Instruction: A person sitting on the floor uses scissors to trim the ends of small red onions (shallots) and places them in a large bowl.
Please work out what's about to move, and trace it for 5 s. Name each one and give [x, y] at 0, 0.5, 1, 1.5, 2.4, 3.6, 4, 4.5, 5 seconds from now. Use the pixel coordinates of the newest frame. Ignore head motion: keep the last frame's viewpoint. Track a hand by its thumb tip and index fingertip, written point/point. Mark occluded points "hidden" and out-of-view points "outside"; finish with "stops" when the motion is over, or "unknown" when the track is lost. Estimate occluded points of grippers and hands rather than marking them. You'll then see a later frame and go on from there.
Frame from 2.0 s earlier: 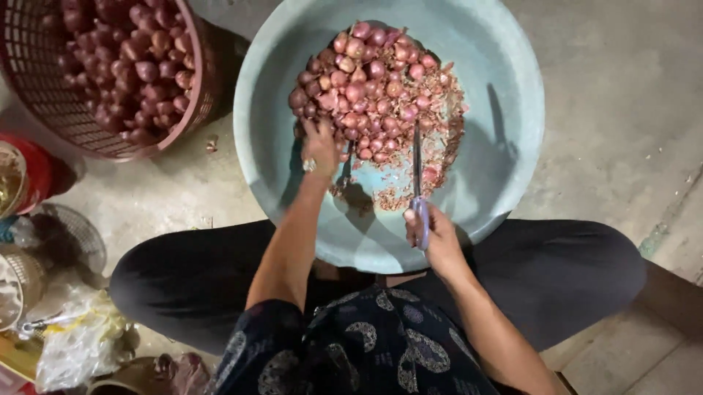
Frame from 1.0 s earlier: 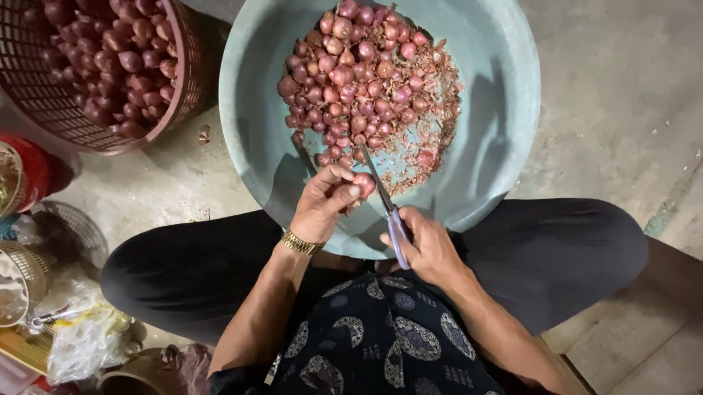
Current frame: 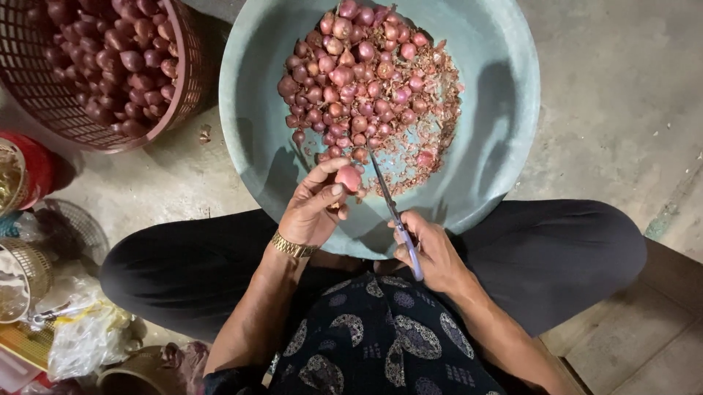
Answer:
handful of red shallots: [347, 180] [339, 180] [331, 195] [338, 194] [225, 161] hidden hidden hidden hidden
red shallot: hidden hidden hidden hidden hidden [344, 190] [327, 180] [343, 182] [342, 182]
left hand: [342, 185]/[348, 156] [339, 183]/[338, 150] [353, 201]/[344, 174] [352, 199]/[344, 179] [206, 149]/[221, 148] [338, 184]/[349, 176] [310, 164]/[338, 188] [338, 179]/[344, 175] [330, 168]/[359, 185]
right hand: [391, 247]/[394, 232] [379, 263]/[393, 240] [369, 264]/[399, 228] [380, 250]/[393, 241] [386, 242]/[394, 236] [383, 238]/[389, 234] [375, 250]/[391, 232] [370, 251]/[396, 228] [378, 246]/[392, 235]

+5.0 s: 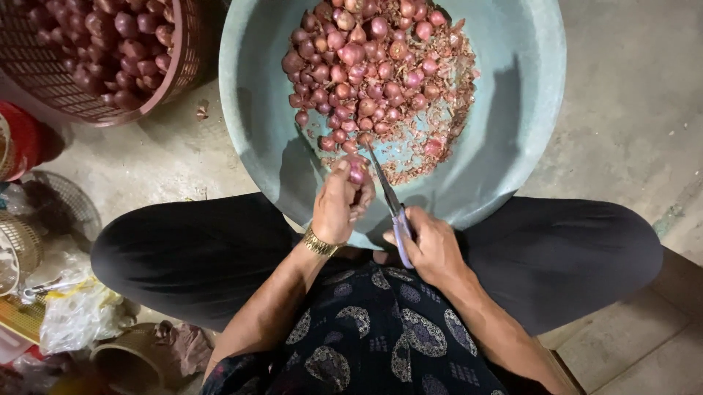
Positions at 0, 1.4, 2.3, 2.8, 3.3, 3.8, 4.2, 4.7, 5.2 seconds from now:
purple-handled scissors: [393, 204] [409, 192] [395, 204] [404, 203] [405, 204] [399, 205] [408, 208] [402, 211] [396, 213]
handful of red shallots: hidden hidden [360, 167] [363, 180] [349, 175] [360, 180] [360, 175] [365, 185] [356, 183]
left hand: [343, 154]/[372, 174] [337, 158]/[335, 150] [356, 162]/[366, 138] [366, 185]/[369, 162] [340, 161]/[352, 146] [368, 182]/[363, 160] [355, 175]/[357, 155] [377, 193]/[367, 173] [346, 177]/[360, 159]
right hand: [385, 238]/[400, 227] [396, 221]/[407, 219] [377, 253]/[406, 225] [393, 234]/[407, 223] [396, 241]/[404, 222] [380, 253]/[409, 224] [398, 250]/[406, 226] [394, 244]/[406, 231] [386, 266]/[412, 222]

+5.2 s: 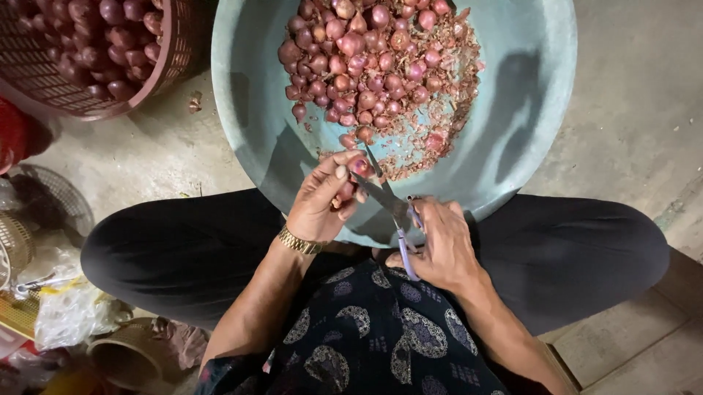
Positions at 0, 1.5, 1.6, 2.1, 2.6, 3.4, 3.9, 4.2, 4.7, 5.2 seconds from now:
purple-handled scissors: [394, 206] [397, 200] [399, 202] [396, 198] [410, 194] [399, 201] [393, 200] [395, 202] [419, 188] [410, 186]
left hand: [343, 170]/[358, 151] [369, 187]/[365, 158] [371, 190]/[369, 162] [373, 196]/[373, 170] [350, 172]/[354, 141] [365, 172]/[355, 156] [339, 153]/[360, 170] [337, 154]/[360, 169] [243, 78]/[250, 70] [325, 134]/[328, 116]
right hand: [385, 261]/[410, 216] [379, 255]/[402, 218] [388, 250]/[399, 216] [392, 233]/[397, 229] [397, 233]/[406, 214] [390, 228]/[403, 221] [378, 247]/[408, 213] [390, 235]/[407, 218] [402, 221]/[409, 210] [394, 221]/[403, 212]

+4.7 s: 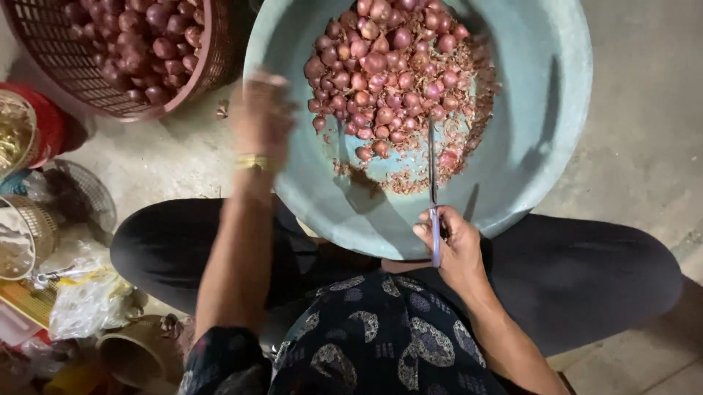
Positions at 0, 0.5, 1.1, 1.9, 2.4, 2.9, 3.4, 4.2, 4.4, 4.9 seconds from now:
purple-handled scissors: [433, 197] [424, 195] [417, 198] [412, 207] [408, 204] [406, 207] [410, 211] [428, 192] [429, 194] [422, 196]
red shallot: hidden hidden [362, 134] [372, 157] [376, 164] [372, 171] [370, 176] hidden hidden hidden
left hand: [268, 85]/[275, 77] [341, 142]/[344, 124] [364, 139]/[367, 107] [370, 164]/[372, 143] [368, 168]/[375, 164] [365, 154]/[370, 171] [360, 164]/[367, 169] [367, 129]/[361, 121] [370, 140]/[356, 126] [355, 109]/[364, 106]
right hand: [415, 230]/[422, 219] [406, 229]/[416, 220] [402, 239]/[412, 219] [404, 239]/[417, 228] [392, 249]/[421, 219] [402, 241]/[417, 226] [406, 243]/[419, 229] [413, 221]/[420, 220] [414, 222]/[421, 219] [407, 227]/[417, 218]

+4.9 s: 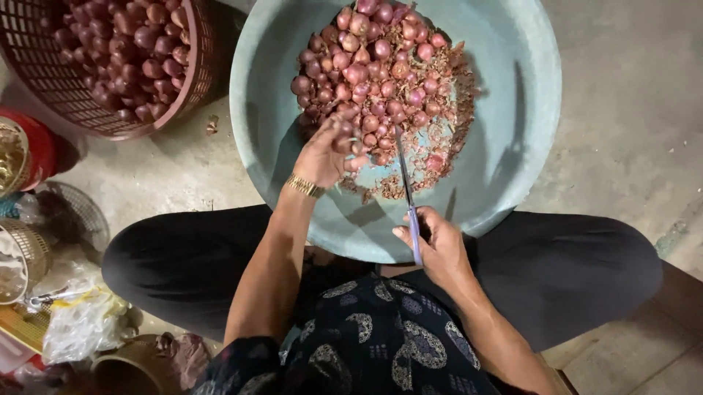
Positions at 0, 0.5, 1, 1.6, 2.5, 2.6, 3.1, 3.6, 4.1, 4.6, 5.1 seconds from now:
purple-handled scissors: [410, 201] [399, 206] [403, 211] [398, 210] [403, 209] [402, 210] [399, 210] [410, 208] [400, 212] stops
handful of red shallots: [346, 143] [370, 163] [375, 182] [358, 179] [371, 178] [370, 178] [355, 189] [172, 65] hidden hidden hidden
red shallot: hidden hidden hidden hidden hidden hidden hidden hidden [348, 165] [369, 184] [358, 173]
left hand: [341, 119]/[350, 116] [371, 182]/[371, 156] [381, 196]/[377, 175] [351, 156]/[367, 155] [370, 175]/[379, 164] [366, 172]/[379, 163] [356, 170]/[368, 172] [180, 111]/[210, 108] [348, 173]/[347, 146] [370, 195]/[370, 171] [370, 189]/[363, 157]
right hand: [395, 231]/[405, 222] [382, 252]/[413, 223] [394, 245]/[404, 232] [387, 255]/[413, 232] [395, 240]/[409, 229] [396, 241]/[410, 228] [391, 245]/[413, 221] [400, 241]/[413, 230] [389, 262]/[409, 236] [390, 255]/[404, 241] [392, 256]/[404, 236]

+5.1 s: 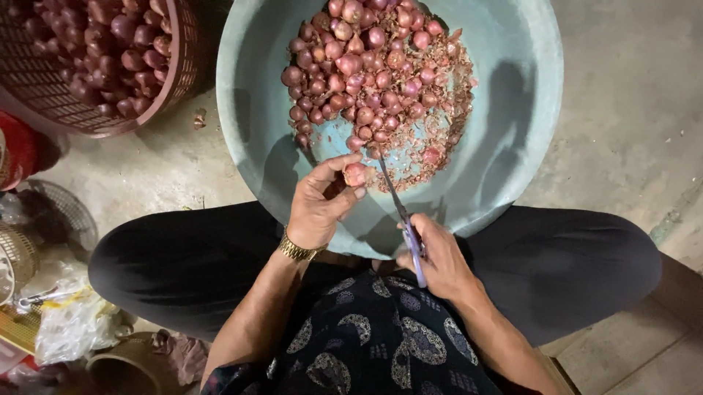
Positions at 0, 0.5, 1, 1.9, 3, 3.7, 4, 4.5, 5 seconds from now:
purple-handled scissors: [403, 215] [395, 212] [393, 214] [390, 216] [406, 210] [391, 216] [392, 220] [443, 192] [432, 196]
left hand: [367, 190]/[360, 158] [372, 193]/[369, 179] [355, 187]/[347, 154] [353, 195]/[357, 168] [348, 192]/[359, 167] [353, 195]/[336, 141] [337, 187]/[327, 147] [367, 143]/[367, 134] [356, 136]/[355, 131]
right hand: [391, 257]/[403, 237] [388, 248]/[409, 228] [383, 265]/[406, 229] [382, 261]/[405, 226] [397, 245]/[406, 232] [385, 255]/[408, 232] [391, 253]/[405, 242] [426, 219]/[424, 220] [413, 227]/[417, 224]

